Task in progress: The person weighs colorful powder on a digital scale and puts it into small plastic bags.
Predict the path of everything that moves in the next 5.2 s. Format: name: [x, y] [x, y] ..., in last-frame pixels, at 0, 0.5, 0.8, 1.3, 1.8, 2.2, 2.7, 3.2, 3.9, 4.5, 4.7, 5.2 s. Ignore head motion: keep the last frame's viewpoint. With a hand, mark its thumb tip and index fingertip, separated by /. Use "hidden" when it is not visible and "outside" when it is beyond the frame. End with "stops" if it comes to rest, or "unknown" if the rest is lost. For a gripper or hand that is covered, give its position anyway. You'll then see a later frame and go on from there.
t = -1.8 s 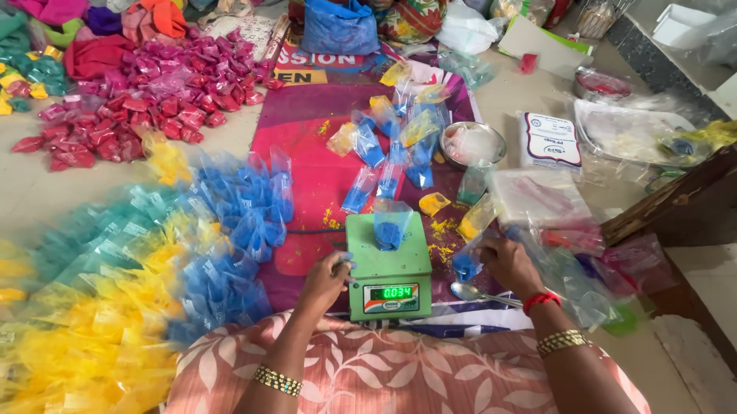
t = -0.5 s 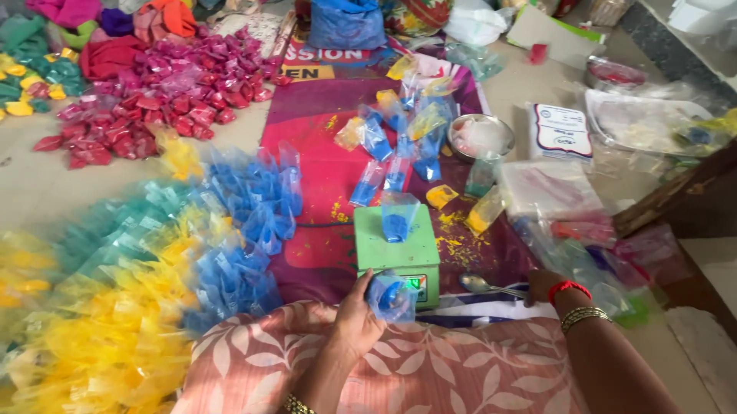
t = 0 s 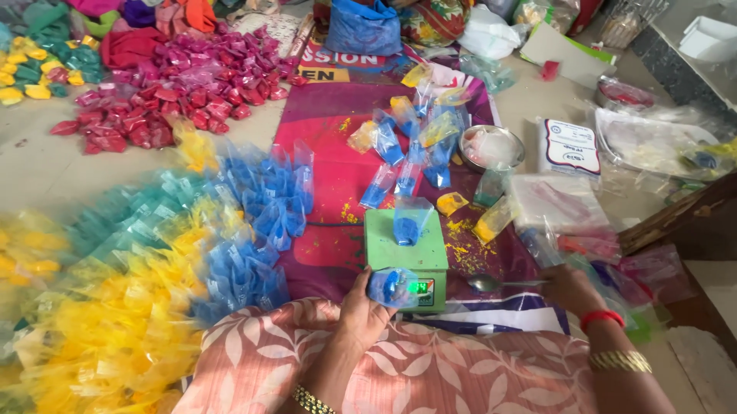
small plastic bag of blue powder: [390, 287] [392, 285] [398, 290] [397, 285] [400, 286] [394, 284] [396, 281] [381, 275] [375, 264] stops
metal spoon: [512, 284] [510, 292] [445, 311] [440, 307] [441, 305] [441, 299] [438, 295] [452, 282] [479, 214] [458, 200] [445, 206] [467, 243]
left hand: [365, 268]/[384, 267] [368, 268]/[387, 267] [376, 270]/[389, 270] [374, 268]/[388, 265] [399, 289]/[393, 266] [374, 268]/[386, 266] [375, 265]/[388, 263] [361, 262]/[374, 261] [347, 260]/[363, 258] stops
right hand: [540, 287]/[539, 279] [576, 318]/[567, 304] [477, 335]/[477, 314] [468, 329]/[472, 311] [469, 322]/[469, 307] [478, 321]/[479, 305] [474, 314]/[473, 301] [499, 304]/[493, 293] [527, 232]/[520, 225] [492, 208]/[489, 199] [476, 227]/[459, 209] [524, 262]/[521, 249]

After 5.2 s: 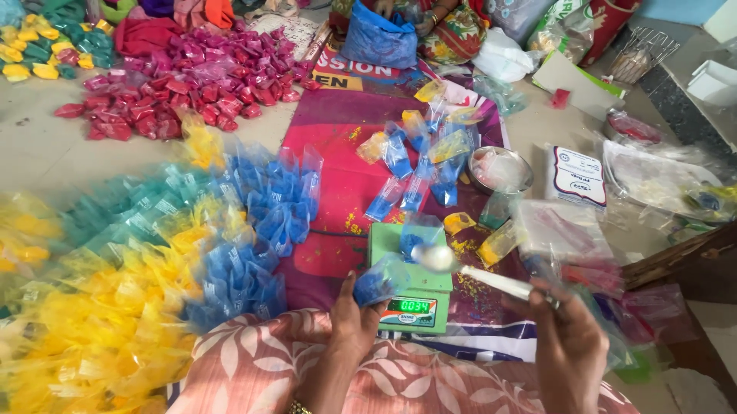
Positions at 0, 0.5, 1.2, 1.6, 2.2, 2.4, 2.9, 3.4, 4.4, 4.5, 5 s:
small plastic bag of blue powder: [378, 283] [389, 302] [383, 294] [370, 283] [370, 281] [370, 282] [370, 282] [386, 298] stops
metal spoon: [478, 274] [443, 320] [447, 317] [489, 261] [453, 238] [474, 234] [532, 306] [456, 326] [440, 317] stops
left hand: [350, 274]/[367, 273] [371, 286]/[389, 278] [362, 278]/[376, 275] [342, 275]/[356, 272] [344, 272]/[358, 270] [344, 273]/[360, 270] [343, 276]/[359, 274] [368, 284]/[386, 275] [371, 282]/[388, 273] stops
right hand: [536, 298]/[533, 285] [480, 342]/[484, 328] [495, 340]/[493, 327] [541, 288]/[535, 277] [472, 261]/[456, 244] [511, 258]/[503, 247] [599, 346]/[594, 331] [500, 351]/[499, 334] [479, 339]/[476, 324] [477, 339]/[474, 325] [489, 337]/[485, 326]

